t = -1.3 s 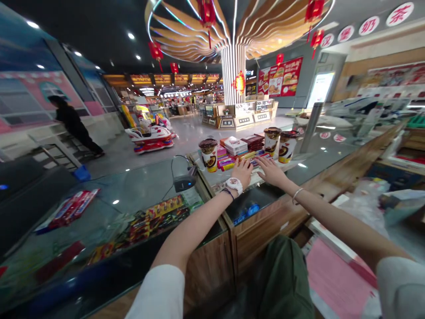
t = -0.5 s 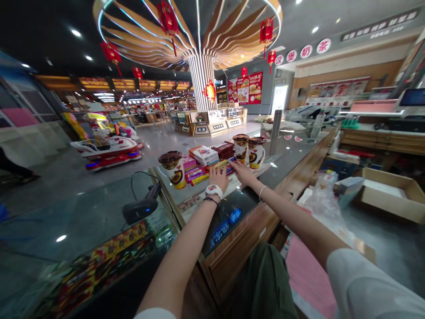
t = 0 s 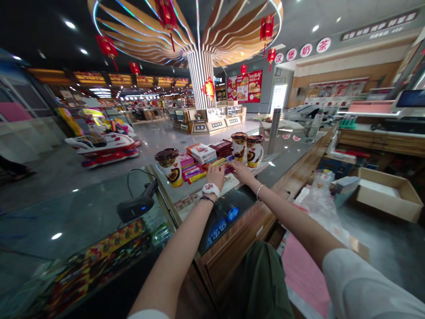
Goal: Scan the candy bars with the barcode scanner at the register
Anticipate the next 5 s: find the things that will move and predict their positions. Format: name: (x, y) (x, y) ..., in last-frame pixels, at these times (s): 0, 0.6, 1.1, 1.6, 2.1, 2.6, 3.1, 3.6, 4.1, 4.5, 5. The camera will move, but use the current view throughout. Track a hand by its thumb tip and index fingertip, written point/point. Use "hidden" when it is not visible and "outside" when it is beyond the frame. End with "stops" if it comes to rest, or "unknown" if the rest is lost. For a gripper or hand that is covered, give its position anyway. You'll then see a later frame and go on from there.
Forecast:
red candy bar: (228, 167) (221, 163) (194, 171) (141, 192) (120, 205) (123, 202) (124, 202) (121, 200) (128, 202) (127, 202) (124, 202)
left hand: (222, 174)/(223, 169) (217, 173)/(220, 170) (190, 181)/(195, 175) (133, 199)/(140, 191) (104, 216)/(121, 204) (102, 216)/(118, 203) (112, 216)/(124, 201) (93, 219)/(112, 202) (103, 219)/(118, 205) (110, 217)/(118, 205) (108, 217)/(119, 207)
right hand: (233, 171)/(226, 166) (231, 168)/(224, 166) (202, 176)/(197, 175) (146, 194)/(142, 193) (121, 211)/(119, 208) (136, 204)/(127, 199) (135, 203)/(125, 199) (137, 201)/(126, 194) (139, 200)/(139, 198) (135, 202)/(136, 200) (128, 196)/(140, 200)

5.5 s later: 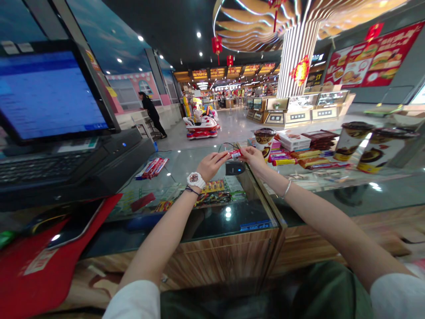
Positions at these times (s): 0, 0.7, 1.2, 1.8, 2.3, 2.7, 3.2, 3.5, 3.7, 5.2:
red candy bar: (233, 153) (232, 155) (231, 155) (216, 153) (209, 151) stops
black handheld barcode scanner: (234, 167) (234, 167) (234, 167) (235, 168) (227, 160) (235, 139) (227, 151) (228, 149) (229, 148) (226, 174)
left hand: (221, 162)/(230, 156) (216, 162)/(227, 157) (216, 162)/(227, 156) (202, 161)/(211, 154) (197, 161)/(206, 153) stops
right hand: (238, 148)/(243, 153) (237, 151)/(241, 153) (237, 151)/(240, 153) (245, 169)/(232, 163) (237, 167)/(227, 161) (236, 147)/(234, 148) (229, 156)/(236, 163) (231, 152)/(237, 162) (231, 152)/(237, 162) (237, 173)/(223, 167)

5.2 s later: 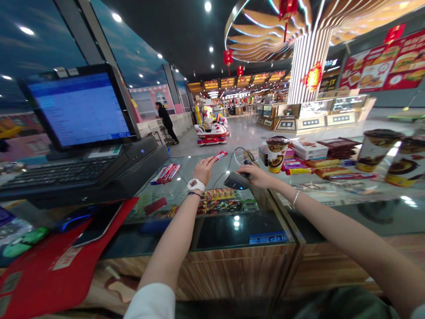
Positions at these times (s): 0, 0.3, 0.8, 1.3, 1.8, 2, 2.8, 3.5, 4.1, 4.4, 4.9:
red candy bar: (219, 156) (220, 155) (220, 156) (223, 155) (201, 171) (192, 172) (172, 166) (173, 171) stops
left hand: (209, 166)/(216, 158) (209, 166)/(216, 159) (210, 166)/(217, 159) (213, 166)/(220, 160) (194, 183)/(197, 179) (184, 185)/(187, 179) (169, 177)/(169, 174) (170, 178)/(171, 177) (171, 179)/(171, 178) (171, 179)/(172, 178) (172, 177)/(175, 171)
right hand: (249, 180)/(235, 174) (253, 179)/(239, 174) (253, 181)/(238, 173) (248, 170)/(235, 161) (200, 179)/(192, 177) (191, 177)/(186, 177) (178, 183)/(170, 173) (181, 185)/(172, 177) (181, 185)/(172, 178) (181, 185)/(171, 178) (187, 180)/(178, 172)

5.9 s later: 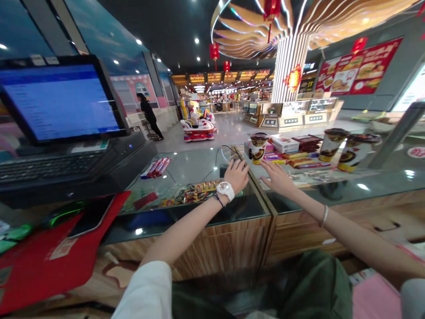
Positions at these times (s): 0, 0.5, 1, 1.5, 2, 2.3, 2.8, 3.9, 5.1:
red candy bar: hidden hidden hidden hidden (308, 163) (310, 163) (290, 154) (217, 152) (223, 156)
left hand: (247, 175)/(249, 166) (292, 174)/(295, 167) (306, 166)/(310, 159) (304, 167)/(306, 161) (305, 167)/(303, 165) (305, 165)/(304, 164) (286, 159)/(288, 155) (214, 155)/(217, 152) (216, 159)/(218, 156)
right hand: (262, 176)/(258, 162) (303, 172)/(299, 160) (316, 168)/(313, 157) (314, 168)/(309, 159) (315, 168)/(309, 164) (314, 167)/(309, 164) (296, 158)/(290, 154) (222, 154)/(217, 151) (226, 158)/(225, 152)

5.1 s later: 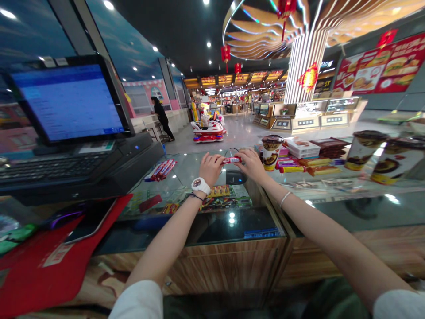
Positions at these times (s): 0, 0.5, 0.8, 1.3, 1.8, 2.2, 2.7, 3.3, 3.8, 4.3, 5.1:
black handheld barcode scanner: (234, 177) (234, 177) (234, 177) (234, 177) (234, 177) (234, 177) (234, 177) (237, 177) (236, 155) (233, 152) (228, 157)
red candy bar: (230, 159) (231, 159) (231, 159) (232, 159) (230, 159) (231, 159) (223, 157) (220, 157) (214, 154) (210, 154) (208, 155)
left hand: (222, 164)/(225, 160) (221, 163)/(224, 160) (221, 163)/(225, 160) (224, 164)/(227, 160) (220, 164)/(224, 160) (219, 163)/(224, 159) (211, 162)/(217, 157) (209, 163)/(215, 158) (205, 163)/(209, 156) (202, 163)/(206, 156) (200, 165)/(204, 159)
right hand: (234, 162)/(233, 156) (235, 158)/(237, 160) (236, 158)/(240, 160) (237, 156)/(241, 158) (236, 159)/(238, 158) (237, 158)/(237, 157) (250, 174)/(234, 166) (247, 177)/(234, 173) (237, 166)/(236, 161) (235, 156)/(241, 166) (230, 162)/(237, 169)

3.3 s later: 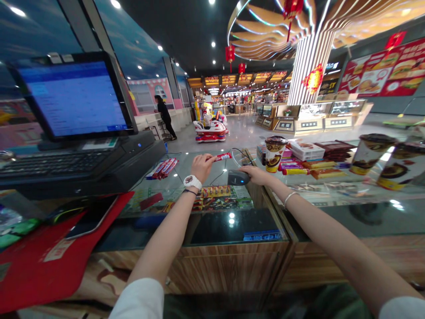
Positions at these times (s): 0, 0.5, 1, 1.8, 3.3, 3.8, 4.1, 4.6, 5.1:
black handheld barcode scanner: (239, 177) (239, 155) (236, 152) (231, 157) (239, 175) (242, 176) (243, 176) (237, 174) (237, 174)
red candy bar: (222, 157) (216, 153) (213, 153) (210, 155) (215, 156) (218, 157) (220, 158) (230, 159) (222, 157)
left hand: (212, 162)/(217, 157) (207, 162)/(211, 156) (204, 162)/(209, 156) (202, 164)/(206, 158) (208, 164)/(211, 157) (209, 165)/(214, 160) (212, 165)/(216, 159) (222, 164)/(226, 161) (218, 164)/(221, 160)
right hand: (249, 178)/(236, 174) (240, 166)/(239, 161) (238, 157)/(244, 166) (232, 163)/(240, 169) (249, 176)/(234, 168) (251, 177)/(239, 172) (252, 174)/(239, 170) (238, 164)/(232, 156) (227, 159)/(219, 156)

